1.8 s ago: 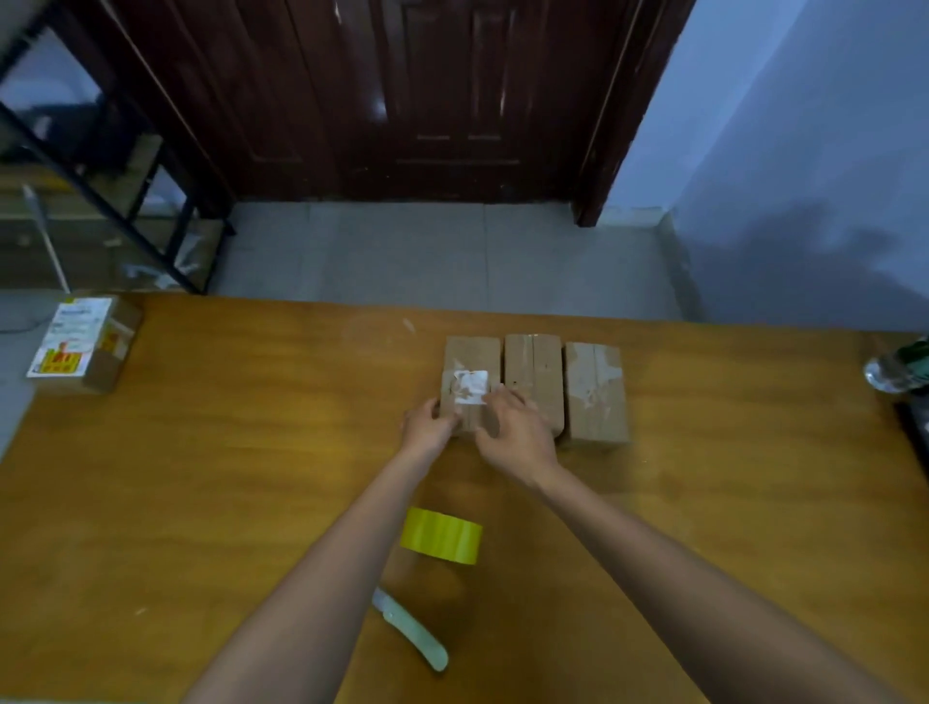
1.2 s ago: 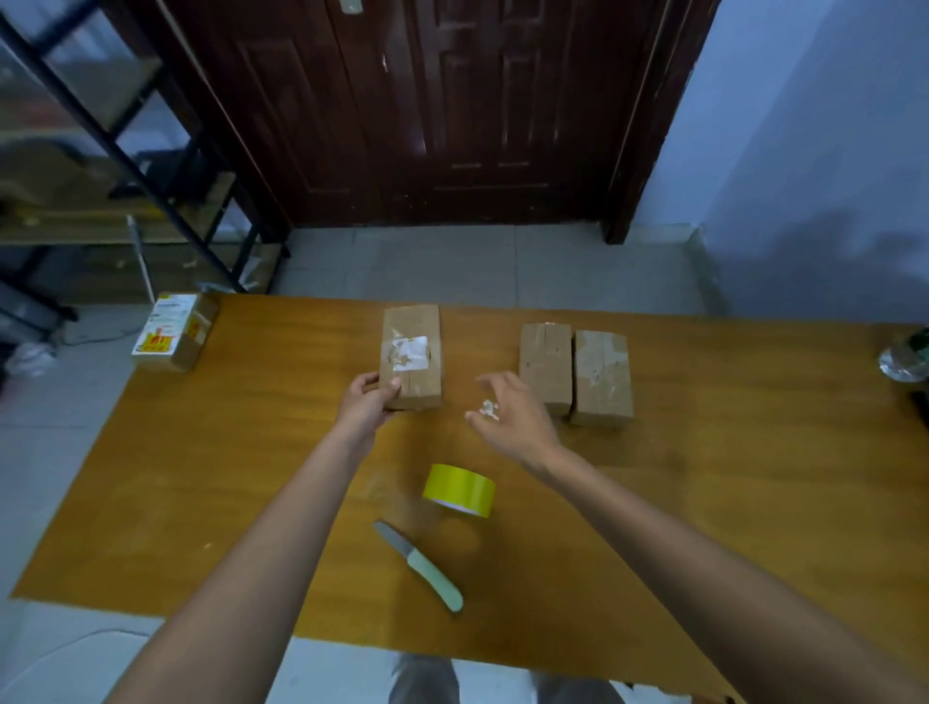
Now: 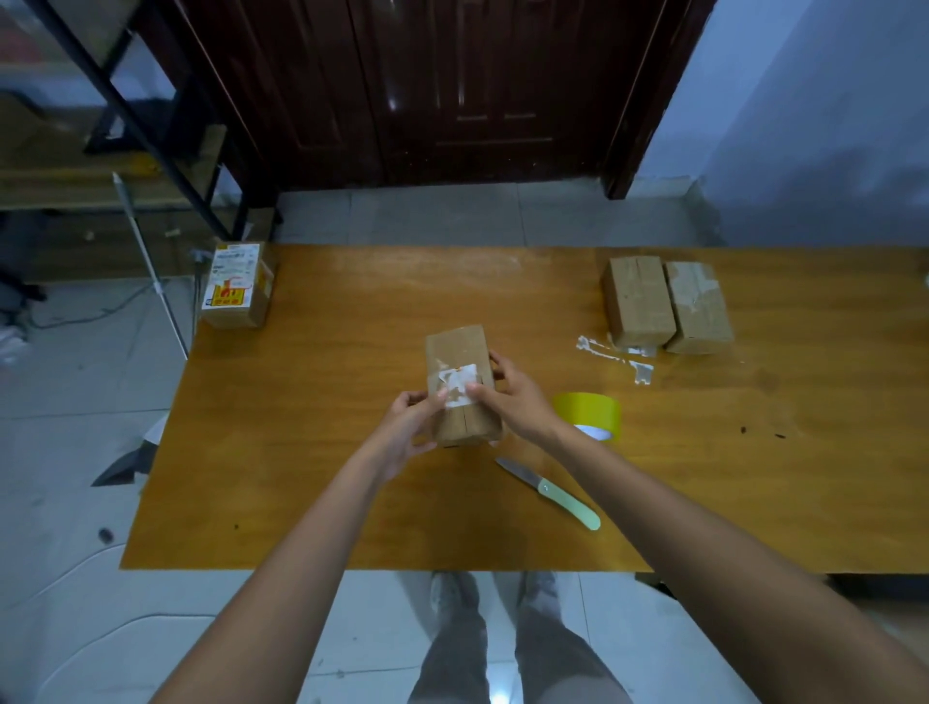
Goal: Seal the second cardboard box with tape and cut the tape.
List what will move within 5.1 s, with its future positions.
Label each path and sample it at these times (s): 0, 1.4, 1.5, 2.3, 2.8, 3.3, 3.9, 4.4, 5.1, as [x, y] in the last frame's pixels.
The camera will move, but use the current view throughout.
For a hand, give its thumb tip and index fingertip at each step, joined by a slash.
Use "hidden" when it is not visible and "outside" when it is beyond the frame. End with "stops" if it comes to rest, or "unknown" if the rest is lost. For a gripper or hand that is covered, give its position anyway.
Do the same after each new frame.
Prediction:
small cardboard box with torn white label: [462, 383] [427, 392] stops
yellow roll of clear packing tape: [586, 415] [558, 405] [562, 402] [682, 350] [574, 385] [552, 392] [642, 387] [681, 395] [656, 399]
left hand: [448, 394]/[437, 399] [511, 415]/[520, 408] [510, 411]/[519, 405] [472, 418]/[465, 415] [388, 378]/[376, 374] [383, 391]/[371, 380] [463, 397]/[451, 384] [504, 415]/[478, 405] [469, 392]/[457, 382]
right hand: [465, 381]/[483, 348] [543, 388]/[582, 401] [549, 377]/[588, 394] [679, 321]/[704, 346] [557, 354]/[570, 362] [535, 366]/[561, 376] [628, 354]/[643, 362] [669, 366]/[696, 390] [650, 372]/[664, 366]

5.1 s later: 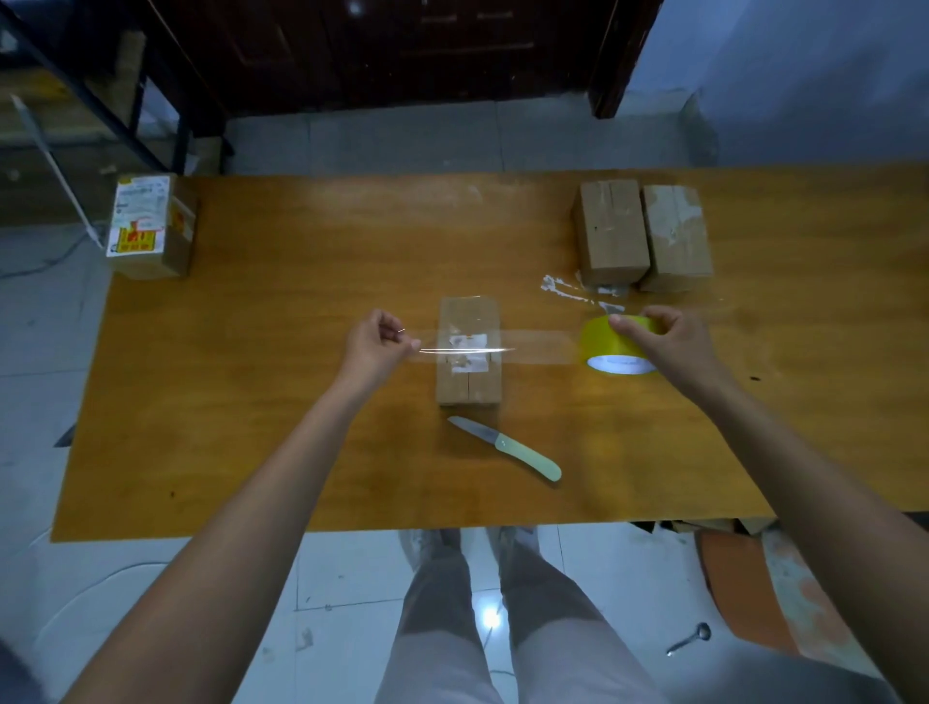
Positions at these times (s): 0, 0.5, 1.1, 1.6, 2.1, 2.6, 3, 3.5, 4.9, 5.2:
small cardboard box with torn white label: [469, 351] [469, 351] [469, 351] [478, 346] [448, 339] [411, 340] [408, 339] [405, 344] [412, 348] [412, 348]
yellow roll of clear packing tape: [620, 345] [614, 351] [606, 362] [603, 365] [598, 350] [608, 359] [614, 360] [571, 350] stops
knife with pale green handle: [507, 447] [507, 447] [507, 447] [507, 447] [507, 447] [507, 447] [507, 447] [507, 447] [444, 384] [440, 383]
left hand: [416, 344]/[401, 333] [414, 350]/[398, 336] [385, 357]/[376, 349] [519, 381]/[443, 340] [484, 378]/[414, 344] [448, 378]/[373, 336] [447, 379]/[371, 335] [412, 315]/[369, 294] [418, 327]/[397, 294] [418, 328]/[397, 296]
right hand: [612, 316]/[631, 308] [606, 324]/[626, 314] [595, 339]/[609, 342] [595, 339]/[609, 354] [581, 360]/[612, 318] [645, 369]/[621, 345] [655, 372]/[632, 334] [559, 416]/[584, 378] [438, 407]/[456, 394] [440, 417]/[457, 393]

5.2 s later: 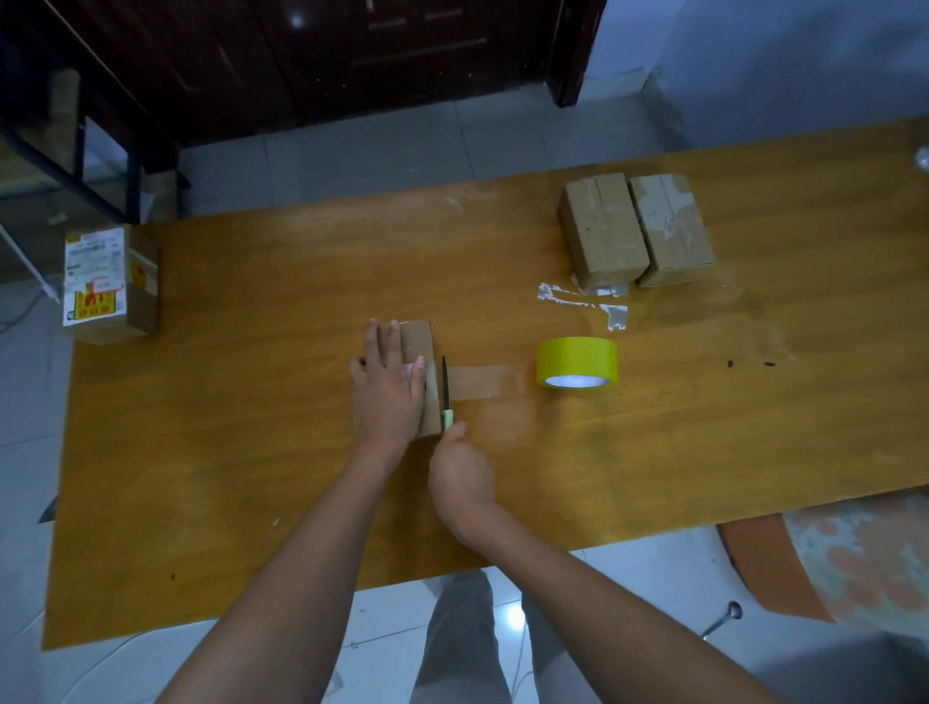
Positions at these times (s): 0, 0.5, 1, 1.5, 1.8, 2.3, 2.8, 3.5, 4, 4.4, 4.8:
small cardboard box with torn white label: [409, 376] [412, 375] [413, 376] [414, 377] [393, 383] [376, 393] [405, 356] [458, 336] [486, 325] [483, 330] [483, 333]
knife with pale green handle: [447, 414] [449, 409] [453, 414] [450, 421] [464, 429] [501, 450] [511, 453] stops
left hand: [417, 360]/[389, 328] [418, 360]/[390, 325] [417, 358]/[389, 325] [418, 360]/[391, 328] [398, 366]/[368, 334] [413, 380]/[330, 349] [452, 400]/[359, 349] [510, 394]/[411, 318] [457, 310]/[464, 310] [442, 307]/[473, 318] [465, 318]/[468, 318]
right hand: [452, 450]/[465, 421] [452, 445]/[465, 420] [461, 448]/[472, 417] [461, 450]/[466, 430] [461, 456]/[473, 452] [509, 482]/[518, 450] [465, 401]/[487, 365] [452, 342]/[473, 323] [477, 307]/[485, 323] [517, 294]/[484, 331] [497, 323]/[492, 334]

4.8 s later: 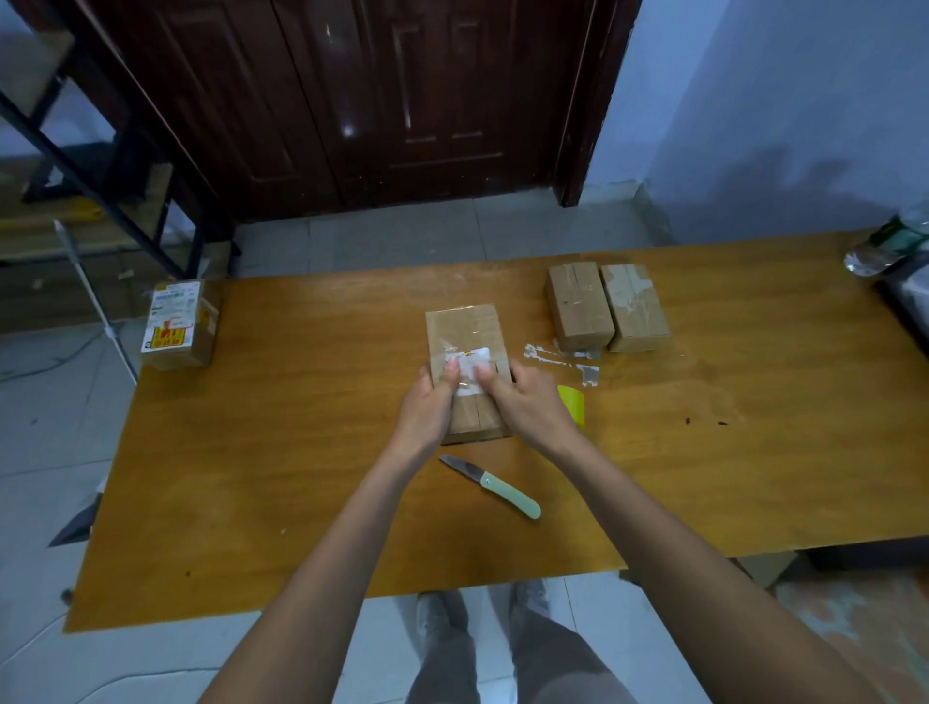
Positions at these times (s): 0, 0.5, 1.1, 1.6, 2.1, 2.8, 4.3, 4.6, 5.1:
small cardboard box with torn white label: [469, 370] [464, 368] [458, 376] [460, 393] [395, 377] [409, 383] stops
yellow roll of clear packing tape: [569, 405] [569, 405] [569, 405] [569, 405] [542, 407] [537, 410] [534, 336] [518, 373] [486, 367]
left hand: [455, 356]/[459, 359] [465, 355]/[450, 358] [438, 348]/[448, 362] [424, 374]/[449, 381] [367, 362]/[389, 377] [485, 416]/[514, 382] [391, 438]/[392, 432] [364, 431]/[364, 427] [367, 377]/[353, 368]
right hand: [478, 361]/[476, 372] [455, 360]/[468, 377] [455, 364]/[475, 392] [518, 353]/[498, 399] [525, 396]/[556, 401] [520, 413]/[549, 408] [519, 326]/[560, 322] [515, 361]/[540, 367] [469, 369]/[507, 367]

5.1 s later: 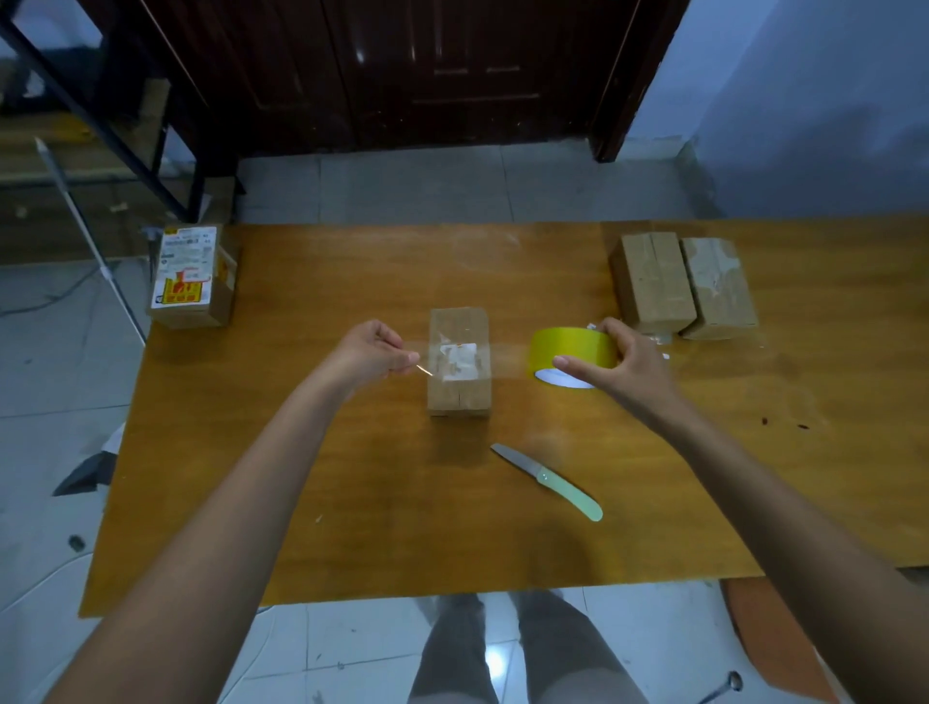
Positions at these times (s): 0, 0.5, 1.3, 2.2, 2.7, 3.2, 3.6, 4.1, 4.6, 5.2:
small cardboard box with torn white label: [460, 361] [460, 361] [479, 360] [413, 324] [445, 301] [468, 281] [488, 271] [488, 280] [469, 265] [497, 266]
yellow roll of clear packing tape: [570, 357] [560, 350] [563, 366] [618, 324] [653, 328] [638, 343] [622, 335] [647, 329] [728, 304] [647, 327]
left hand: [419, 356]/[402, 344] [416, 356]/[399, 350] [496, 368]/[453, 336] [472, 368]/[385, 323] [497, 348]/[404, 286] [503, 344]/[463, 290] [501, 305]/[523, 271] [460, 319]/[490, 282] [417, 309]/[467, 274] [448, 306]/[511, 266]
right hand: [557, 361]/[592, 358] [546, 352]/[585, 346] [549, 362]/[585, 367] [650, 340]/[636, 324] [688, 331]/[670, 311] [661, 342]/[657, 324] [632, 342]/[636, 311] [638, 344]/[656, 300] [722, 310]/[730, 258] [650, 332]/[653, 293]

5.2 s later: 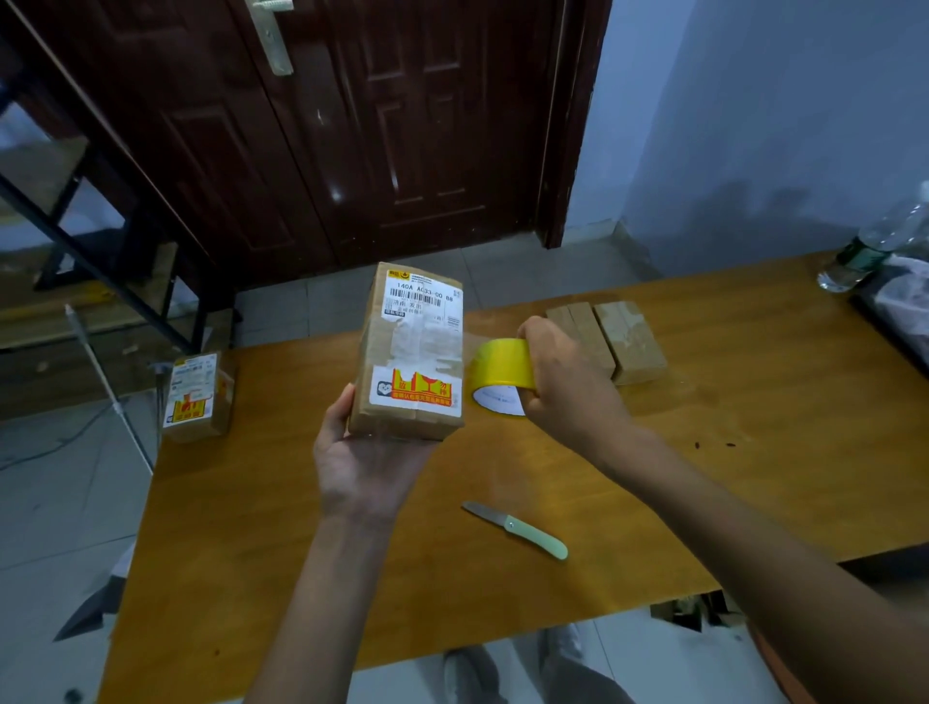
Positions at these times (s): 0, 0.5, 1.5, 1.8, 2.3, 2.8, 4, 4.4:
small cardboard box with torn white label: [411, 351] [441, 352] [451, 363] [438, 371] [412, 368] [427, 361] [423, 352] [448, 349]
yellow roll of clear packing tape: [502, 376] [513, 367] [504, 362] [506, 348] [545, 344] [554, 363] [516, 370] [508, 396]
left hand: [364, 382]/[409, 351] [400, 389]/[438, 363] [496, 396]/[426, 365] [473, 393]/[412, 379] [440, 392]/[384, 376] [436, 382]/[434, 373] [404, 371]/[438, 345] [420, 369]/[464, 342]
right hand: [531, 381]/[522, 353] [520, 379]/[520, 345] [499, 375]/[509, 328] [547, 355]/[536, 328] [591, 361]/[574, 331] [591, 382]/[580, 349] [543, 382]/[541, 357] [538, 382]/[518, 369]

